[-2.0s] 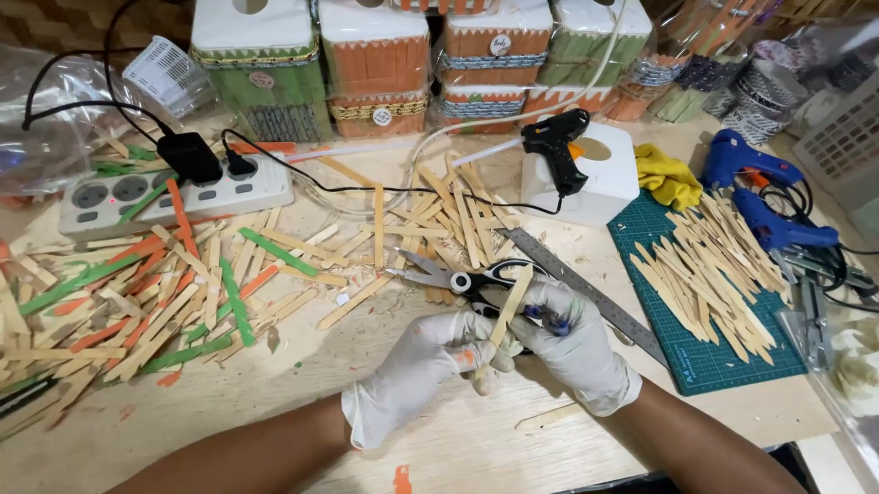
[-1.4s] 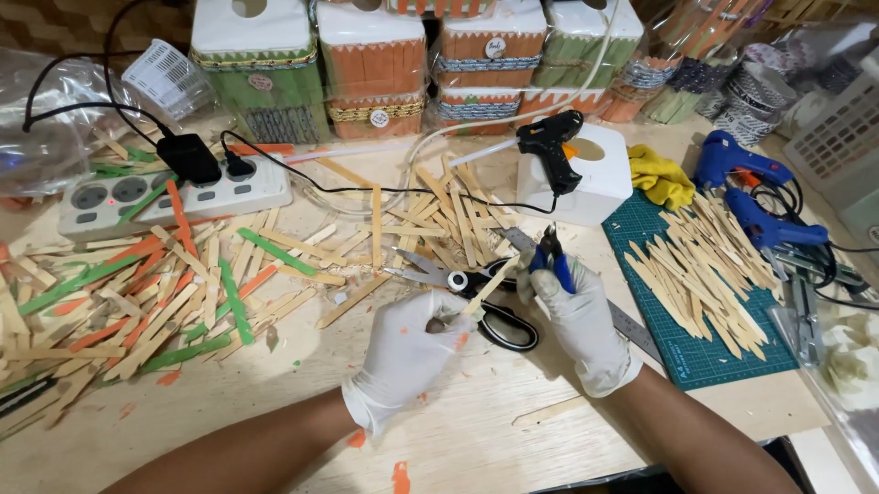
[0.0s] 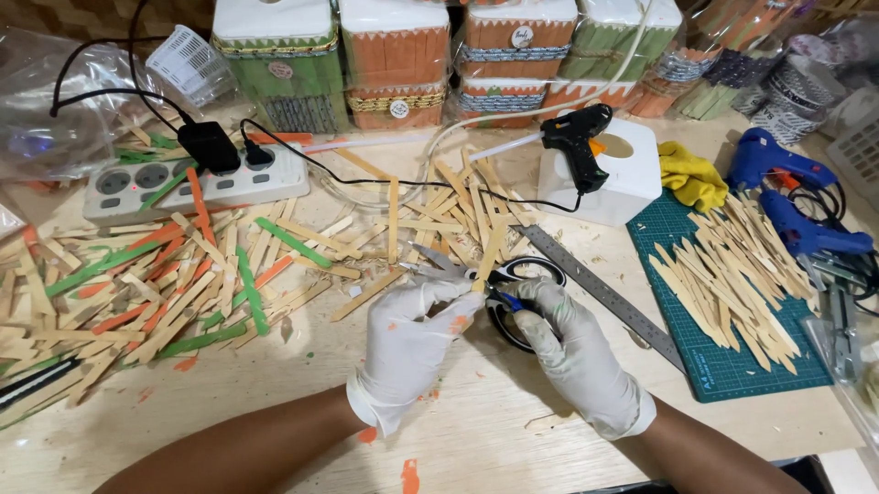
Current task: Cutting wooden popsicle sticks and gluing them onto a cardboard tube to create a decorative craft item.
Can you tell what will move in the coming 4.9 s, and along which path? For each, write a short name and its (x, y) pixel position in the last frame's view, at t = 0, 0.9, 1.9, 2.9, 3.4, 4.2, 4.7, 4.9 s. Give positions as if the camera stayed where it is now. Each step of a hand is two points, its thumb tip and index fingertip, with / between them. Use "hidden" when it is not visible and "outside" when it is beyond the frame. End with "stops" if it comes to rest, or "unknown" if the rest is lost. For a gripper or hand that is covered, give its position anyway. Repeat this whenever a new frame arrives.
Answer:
pointed wooden popsicle stick: (486, 263) (486, 269) (517, 337) (467, 265) (417, 366) outside outside outside
blue-handled cutting pliers: (508, 301) (509, 301) (563, 320) (603, 279) (619, 283) stops
black hot glue gun: (577, 137) (577, 137) (577, 137) (577, 137) (566, 140) outside outside outside
left hand: (472, 299)/(476, 290) (474, 307)/(479, 295) (503, 360)/(502, 375) (462, 288)/(457, 273) (407, 404)/(412, 392) outside outside outside
right hand: (521, 318)/(503, 297) (522, 317)/(503, 297) (547, 338)/(572, 288) (608, 262)/(625, 244) (572, 154)/(569, 159) (60, 336)/(84, 296) (31, 363)/(34, 300) (7, 391)/(7, 324)

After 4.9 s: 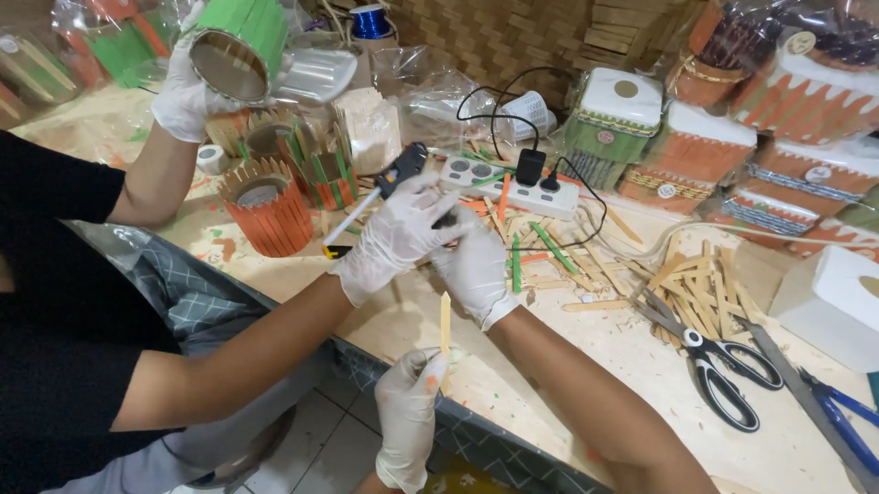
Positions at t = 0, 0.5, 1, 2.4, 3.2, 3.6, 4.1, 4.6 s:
pointed wooden popsicle stick: (445, 340) (537, 325) (876, 432) hidden hidden hidden hidden hidden
pointed wooden popsicle stick: (741, 489) (741, 489) (741, 489) (741, 489) (741, 489) (741, 489) (740, 493) (735, 364)
black and white scissors: (694, 340) (694, 340) (694, 340) (696, 347) outside outside (855, 335) outside
left hand: (438, 358)/(445, 358) (531, 348)/(530, 336) (700, 380)/(707, 366) (651, 269)/(645, 258) (663, 282)/(655, 273) (710, 361)/(710, 341) (729, 481)/(717, 462) (722, 365)/(726, 356)
right hand: (425, 241)/(440, 209) (594, 320)/(608, 280) outside (721, 398)/(741, 365) (812, 345)/(829, 341) (832, 342)/(862, 354) (836, 341)/(858, 356) (839, 345)/(860, 355)

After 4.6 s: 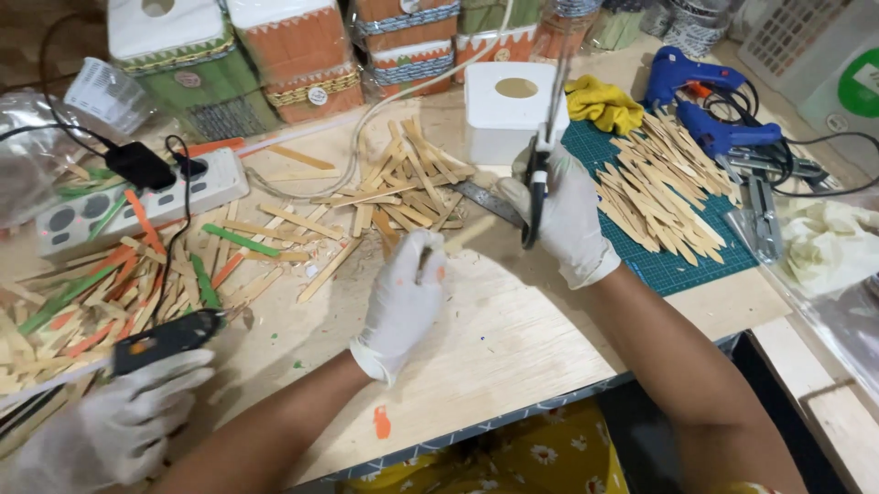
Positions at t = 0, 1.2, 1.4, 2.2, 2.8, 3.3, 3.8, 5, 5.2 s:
pointed wooden popsicle stick: (461, 239) (425, 202) (422, 201) (424, 205) (423, 211) (421, 216) stops
black and white scissors: (541, 158) (448, 245) (446, 244) (444, 239) (442, 242) stops
left hand: (444, 256)/(444, 244) (417, 241)/(417, 216) (416, 241)/(419, 216) (429, 239)/(421, 227) (429, 246)/(420, 232) (424, 250)/(416, 238) (421, 249)/(415, 237) (423, 244)/(411, 228) (423, 245)/(411, 230)
right hand: (500, 179)/(520, 174) (445, 294)/(471, 286) (449, 292)/(471, 286) (448, 293)/(469, 282) (443, 297)/(468, 282) (434, 302)/(461, 291) (444, 300)/(467, 284) stops

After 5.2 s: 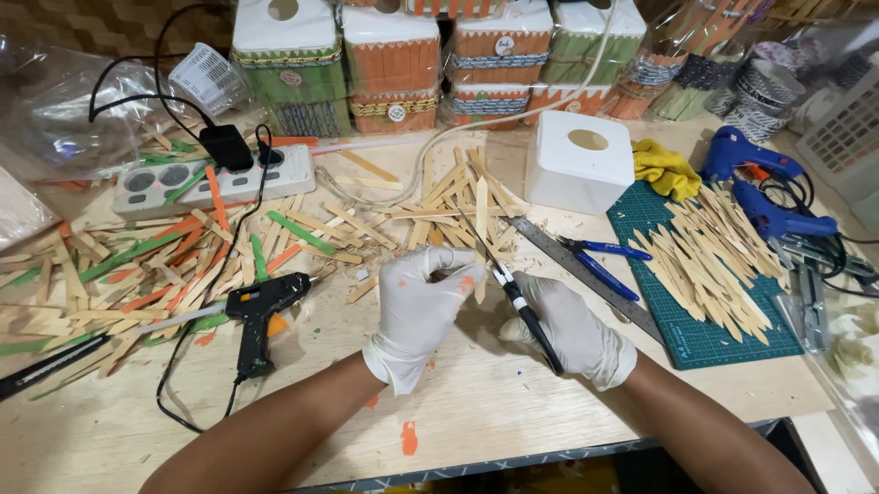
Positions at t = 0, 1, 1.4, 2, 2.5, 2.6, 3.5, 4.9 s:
pointed wooden popsicle stick: (481, 237) (422, 185) (424, 194) (496, 223) (504, 230) (504, 230) (490, 238) (492, 243)
black and white scissors: (503, 276) (507, 266) (511, 259) (504, 277) (511, 273) (511, 272) (508, 282) (509, 283)
left hand: (485, 270)/(477, 254) (424, 222)/(433, 219) (422, 211)/(448, 219) (489, 266)/(486, 252) (494, 268)/(489, 256) (493, 268)/(489, 259) (499, 266)/(487, 297) (499, 271)/(476, 296)
right hand: (485, 332)/(509, 312) (483, 325)/(514, 290) (490, 305)/(500, 294) (487, 320)/(483, 300) (501, 331)/(501, 305) (505, 334)/(499, 306) (499, 343)/(490, 305) (487, 343)/(505, 312)

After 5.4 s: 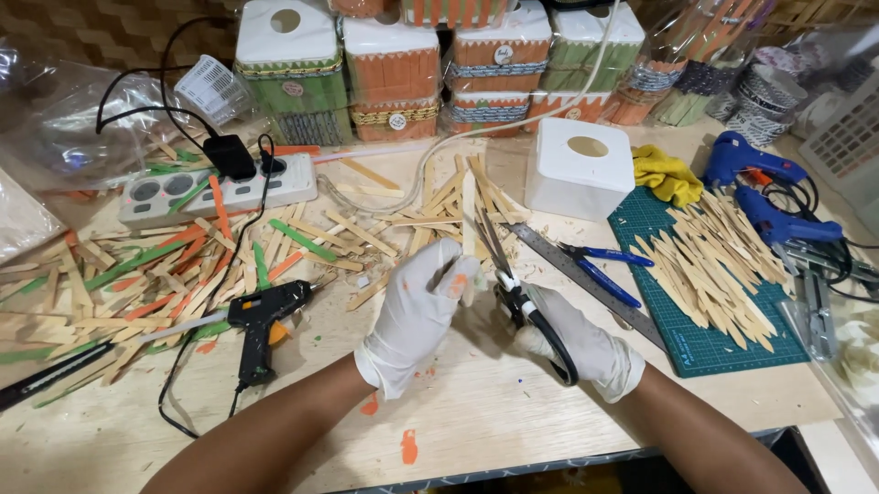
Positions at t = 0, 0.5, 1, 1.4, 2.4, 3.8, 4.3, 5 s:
pointed wooden popsicle stick: (468, 231) (492, 256) (492, 255) (493, 256) (368, 209) (461, 239) (465, 232) (467, 243)
blue-handled cutting pliers: (596, 265) (596, 265) (596, 265) (596, 265) (596, 265) (590, 225) (512, 263) (512, 269)
black and white scissors: (508, 284) (508, 289) (507, 287) (508, 286) (491, 262) (494, 282) stops
left hand: (473, 260)/(460, 288) (502, 284)/(479, 305) (495, 282)/(474, 303) (501, 283)/(478, 304) (386, 225)/(395, 227) (470, 262)/(462, 249) (477, 264)/(465, 258) (481, 274)/(476, 278)
right hand: (499, 340)/(500, 326) (494, 343)/(492, 322) (494, 352)/(495, 326) (498, 357)/(500, 328) (499, 297)/(526, 264) (589, 250)/(589, 209) (501, 270)/(506, 246) (492, 278)/(495, 254)

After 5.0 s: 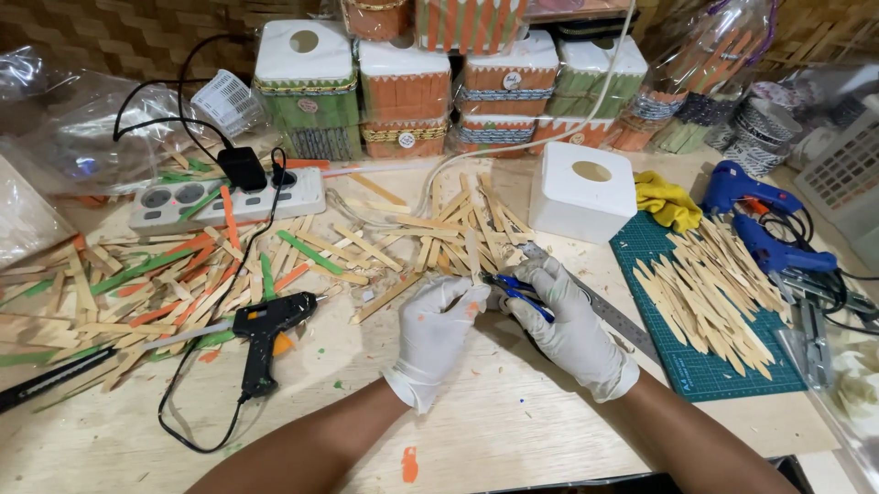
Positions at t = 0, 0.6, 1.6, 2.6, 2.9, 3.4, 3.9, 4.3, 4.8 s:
pointed wooden popsicle stick: (474, 263) (505, 289) (517, 289) (484, 259) (486, 260) (488, 271) (503, 297) (491, 275) (504, 276)
blue-handled cutting pliers: (518, 291) (538, 277) (555, 262) (525, 293) (527, 296) (520, 299) (521, 328) (551, 280) (559, 253)
left hand: (486, 294)/(482, 298) (500, 319)/(494, 311) (523, 319)/(520, 310) (497, 293)/(485, 276) (496, 295)/(485, 277) (492, 297)/(485, 289) (496, 320)/(495, 332) (490, 299)/(487, 308) (493, 311)/(488, 295)
right hand: (498, 299)/(501, 275) (498, 300)/(509, 294) (519, 282)/(522, 264) (501, 298)/(502, 280) (508, 300)/(506, 285) (509, 303)/(502, 315) (517, 326)/(510, 352) (535, 290)/(541, 277) (520, 268)/(525, 259)

